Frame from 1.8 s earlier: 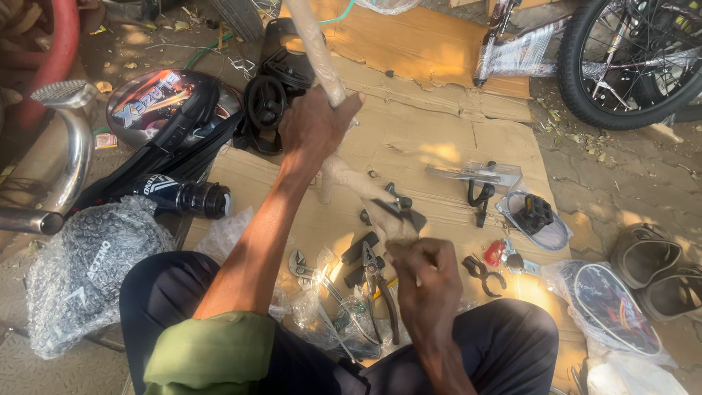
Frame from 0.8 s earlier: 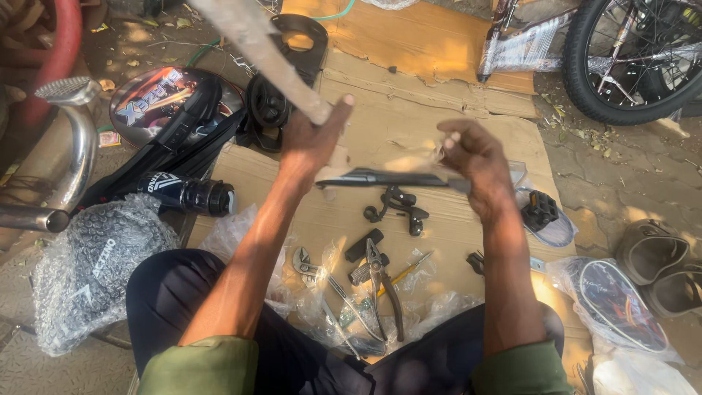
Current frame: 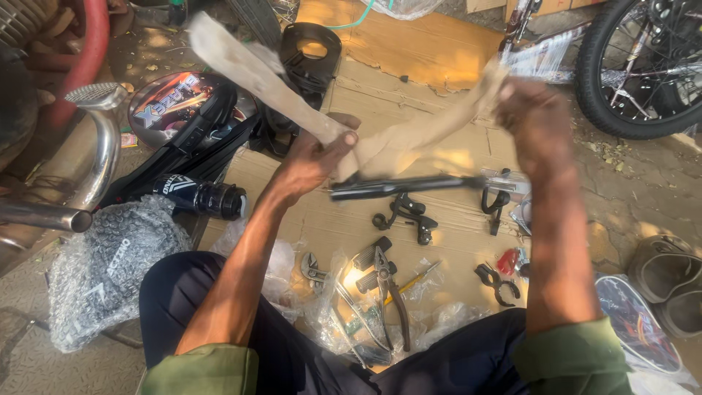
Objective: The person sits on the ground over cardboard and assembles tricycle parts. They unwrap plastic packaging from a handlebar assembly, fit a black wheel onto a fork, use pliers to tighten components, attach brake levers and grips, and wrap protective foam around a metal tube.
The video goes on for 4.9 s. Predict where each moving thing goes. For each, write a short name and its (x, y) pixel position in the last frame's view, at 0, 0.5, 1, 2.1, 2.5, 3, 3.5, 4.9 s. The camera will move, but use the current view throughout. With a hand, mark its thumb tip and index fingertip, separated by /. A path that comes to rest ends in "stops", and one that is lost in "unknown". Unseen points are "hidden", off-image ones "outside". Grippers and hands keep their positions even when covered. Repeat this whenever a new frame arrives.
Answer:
wrapped handlebar with black stem: (338, 143) (341, 130) (359, 142) (384, 145) (392, 168) (379, 173) (379, 171) (367, 184)
brown paper wrapping strip: (422, 126) (385, 225) (444, 153) (348, 211) (309, 236) stops
left hand: (355, 136)/(353, 129) (364, 97)/(351, 112) (379, 143)/(380, 131) (406, 145)/(391, 139) (400, 183)/(400, 162) (386, 187)/(385, 169) (394, 185)/(379, 165) (379, 196)/(368, 166)
right hand: (496, 93)/(494, 86) (411, 277)/(395, 273) (494, 150)/(487, 130) (362, 280)/(355, 273) (458, 176)/(450, 152) (483, 228)/(454, 210) (581, 219)/(581, 218) (552, 234)/(541, 224)

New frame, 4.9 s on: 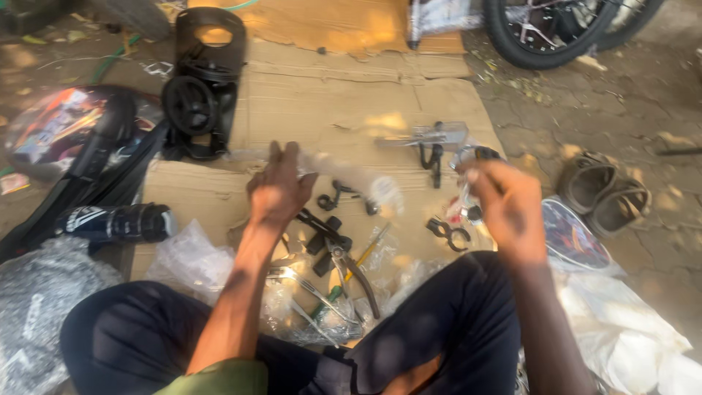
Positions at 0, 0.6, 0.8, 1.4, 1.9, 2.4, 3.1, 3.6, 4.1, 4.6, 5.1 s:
wrapped handlebar with black stem: (298, 167) (315, 147) (314, 146) (316, 149) (313, 151) (297, 138) (296, 152) (302, 170) (294, 185) (301, 197) (303, 192)
left hand: (314, 176)/(294, 148) (332, 155)/(310, 146) (331, 157)/(311, 145) (330, 155)/(312, 147) (328, 165)/(310, 148) (325, 147)/(304, 132) (316, 133)/(342, 144) (277, 114)/(291, 134) (272, 136)/(280, 154) (277, 131)/(285, 155) (284, 128)/(292, 152)
right hand: (473, 174)/(463, 168) (444, 141)/(438, 130) (453, 113)/(459, 108) (418, 173)/(431, 117) (431, 67)/(433, 64) (357, 311)/(341, 288) (396, 187)/(432, 123) (361, 215)/(365, 186) (324, 206)/(331, 205) (324, 210)/(327, 208) (313, 221)/(330, 197)

